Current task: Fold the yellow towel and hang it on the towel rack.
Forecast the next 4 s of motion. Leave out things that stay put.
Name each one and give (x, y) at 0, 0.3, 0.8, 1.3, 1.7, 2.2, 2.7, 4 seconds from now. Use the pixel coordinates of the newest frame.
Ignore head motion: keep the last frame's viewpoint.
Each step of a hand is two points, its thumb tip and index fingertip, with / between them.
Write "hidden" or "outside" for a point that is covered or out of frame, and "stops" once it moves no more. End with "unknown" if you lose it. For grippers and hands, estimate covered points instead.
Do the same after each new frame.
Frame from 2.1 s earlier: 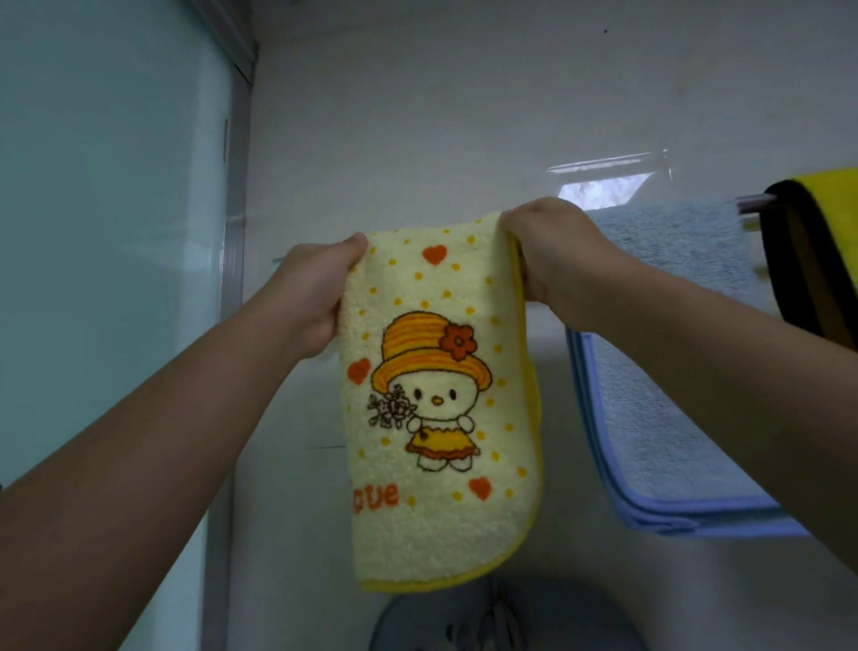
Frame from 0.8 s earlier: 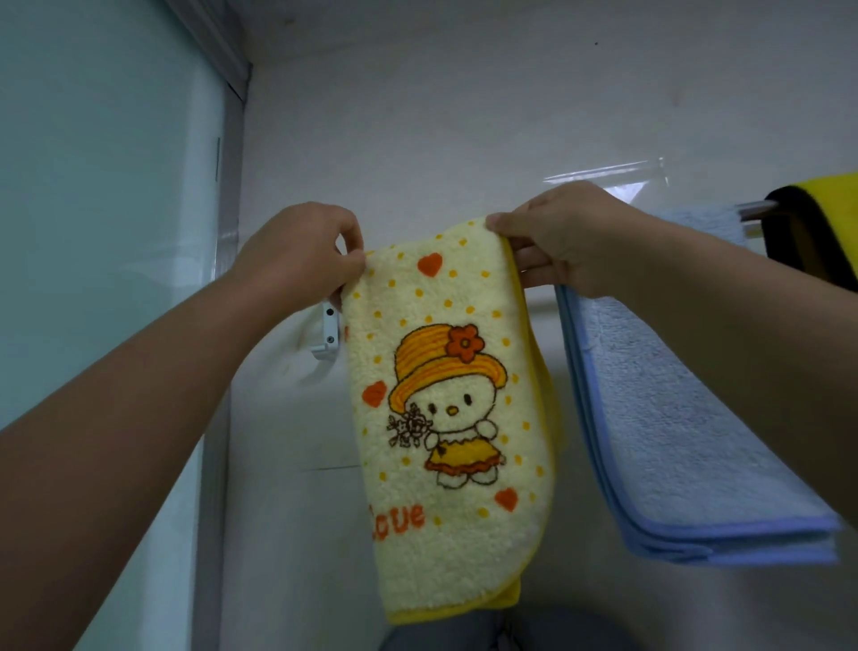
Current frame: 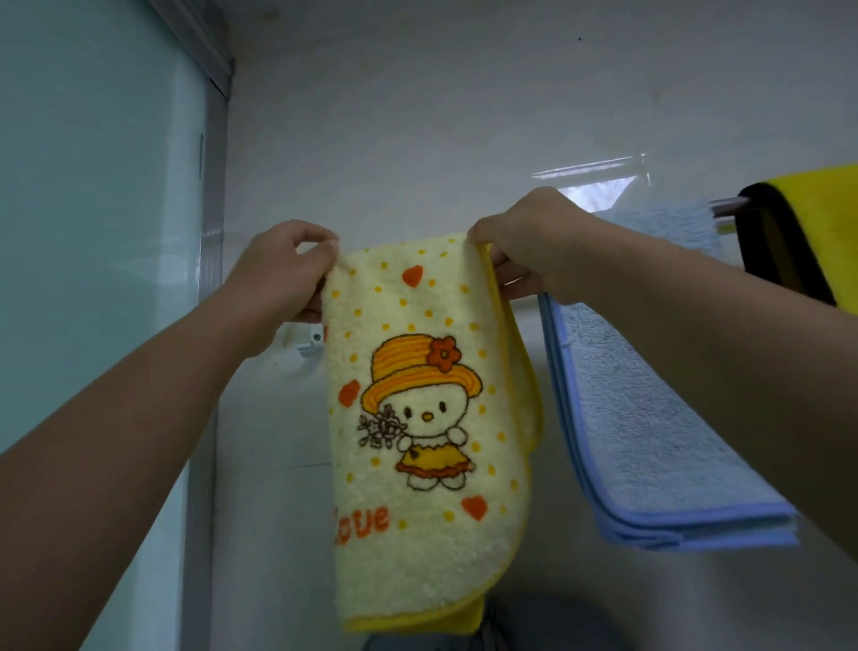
pale yellow cartoon-print towel: (426, 427) (430, 416) (422, 423) (419, 425) (418, 434) (425, 426) (413, 437) (451, 366)
left hand: (333, 237)/(346, 235) (352, 244)/(364, 247) (349, 253)/(362, 243) (366, 280)/(340, 247) (376, 384)/(381, 364) (346, 488)/(372, 438) (389, 558)/(409, 498) (343, 280)/(362, 232)
right hand: (471, 242)/(477, 254) (497, 240)/(481, 250) (454, 232)/(471, 254) (479, 241)/(474, 255) (420, 336)/(428, 336) (461, 400)/(457, 385) (440, 513)/(431, 542) (449, 223)/(462, 207)

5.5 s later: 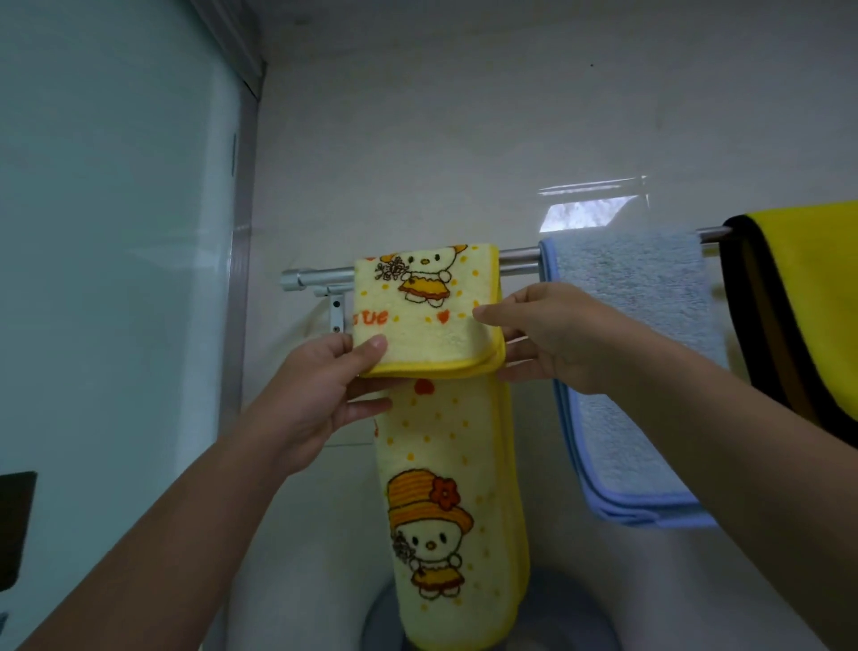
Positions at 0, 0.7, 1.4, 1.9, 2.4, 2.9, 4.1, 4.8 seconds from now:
pale yellow cartoon-print towel: (442, 423) (432, 418) (439, 428) (437, 413) (439, 418) (437, 393) stops
left hand: (385, 339)/(393, 344) (380, 408)/(390, 368) (378, 318)/(387, 299) (379, 299)/(390, 315) (387, 289)/(395, 307) (381, 288)/(398, 278) (386, 280)/(385, 284) (380, 338)/(395, 351)
right hand: (466, 310)/(482, 317) (474, 365)/(481, 349) (481, 311)/(456, 297) (477, 277)/(476, 279) (471, 300)/(456, 302) (465, 262)/(460, 250) (464, 274)/(465, 276) (462, 317)/(450, 336)

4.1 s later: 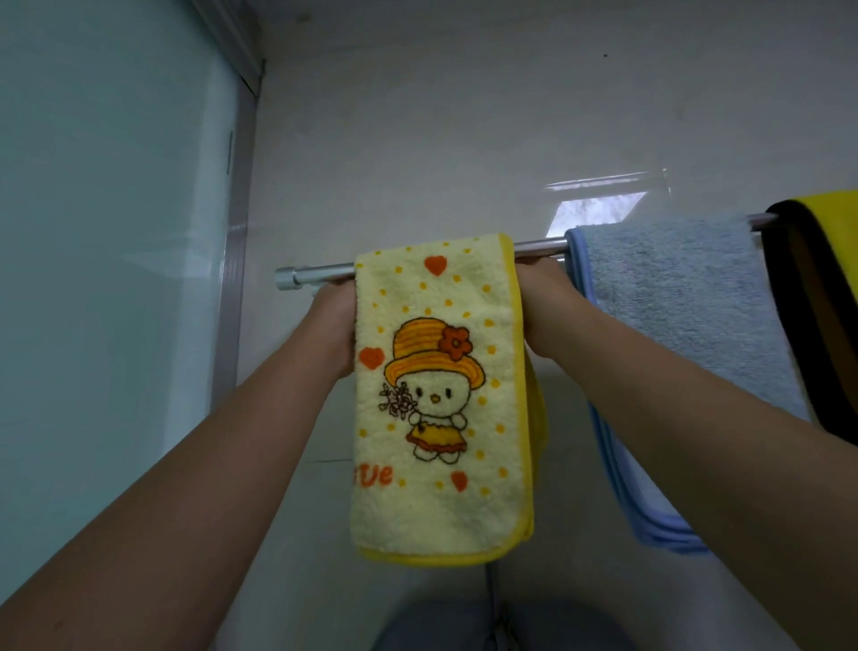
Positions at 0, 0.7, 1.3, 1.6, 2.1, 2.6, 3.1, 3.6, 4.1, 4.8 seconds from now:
pale yellow cartoon-print towel: (442, 400) (446, 396) (442, 396) (443, 397) (441, 391) (445, 391) (440, 394) (441, 394) (442, 405) (415, 403)
left hand: (390, 279)/(389, 282) (383, 341)/(400, 356) (397, 443)/(417, 433) (393, 458)/(414, 451) (399, 513)/(406, 496) (410, 510)/(419, 479) (391, 532)/(396, 492) (360, 402)/(329, 377) (478, 272)/(477, 216) (556, 271)/(537, 252)
right hand: (475, 271)/(477, 272) (475, 317)/(462, 339) (478, 375)/(464, 381) (487, 402)/(478, 401) (477, 487)/(476, 473) (470, 498)/(471, 466) (466, 511)/(450, 486) (499, 419)/(535, 390) (494, 295)/(499, 263) (611, 259)/(604, 225)

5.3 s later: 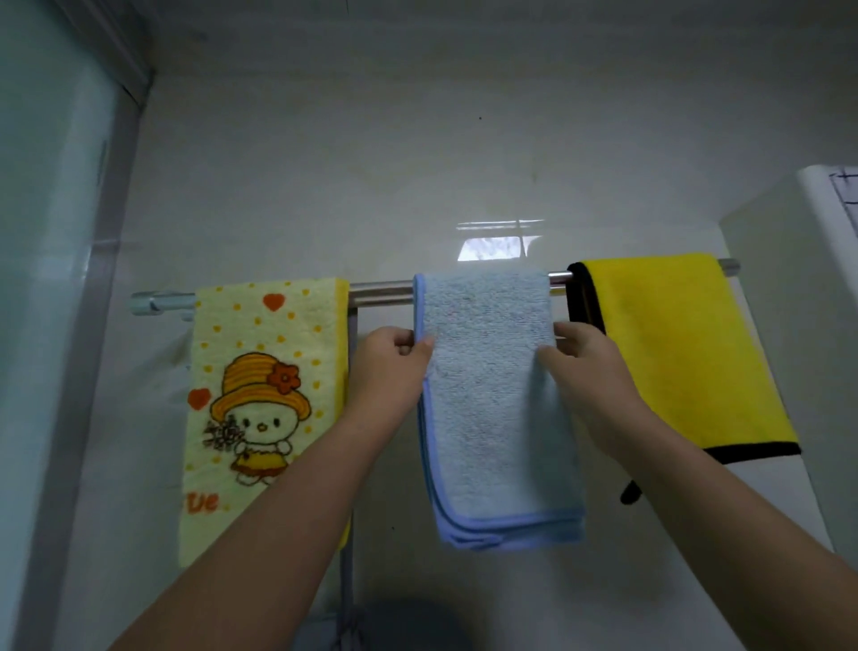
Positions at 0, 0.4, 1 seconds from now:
light blue towel: (499, 407) (480, 406) (485, 403)
left hand: (430, 327)/(428, 343) (416, 336)/(410, 341) (447, 435)/(447, 430)
right hand: (538, 341)/(533, 321) (523, 341)/(517, 335) (524, 403)/(517, 411)

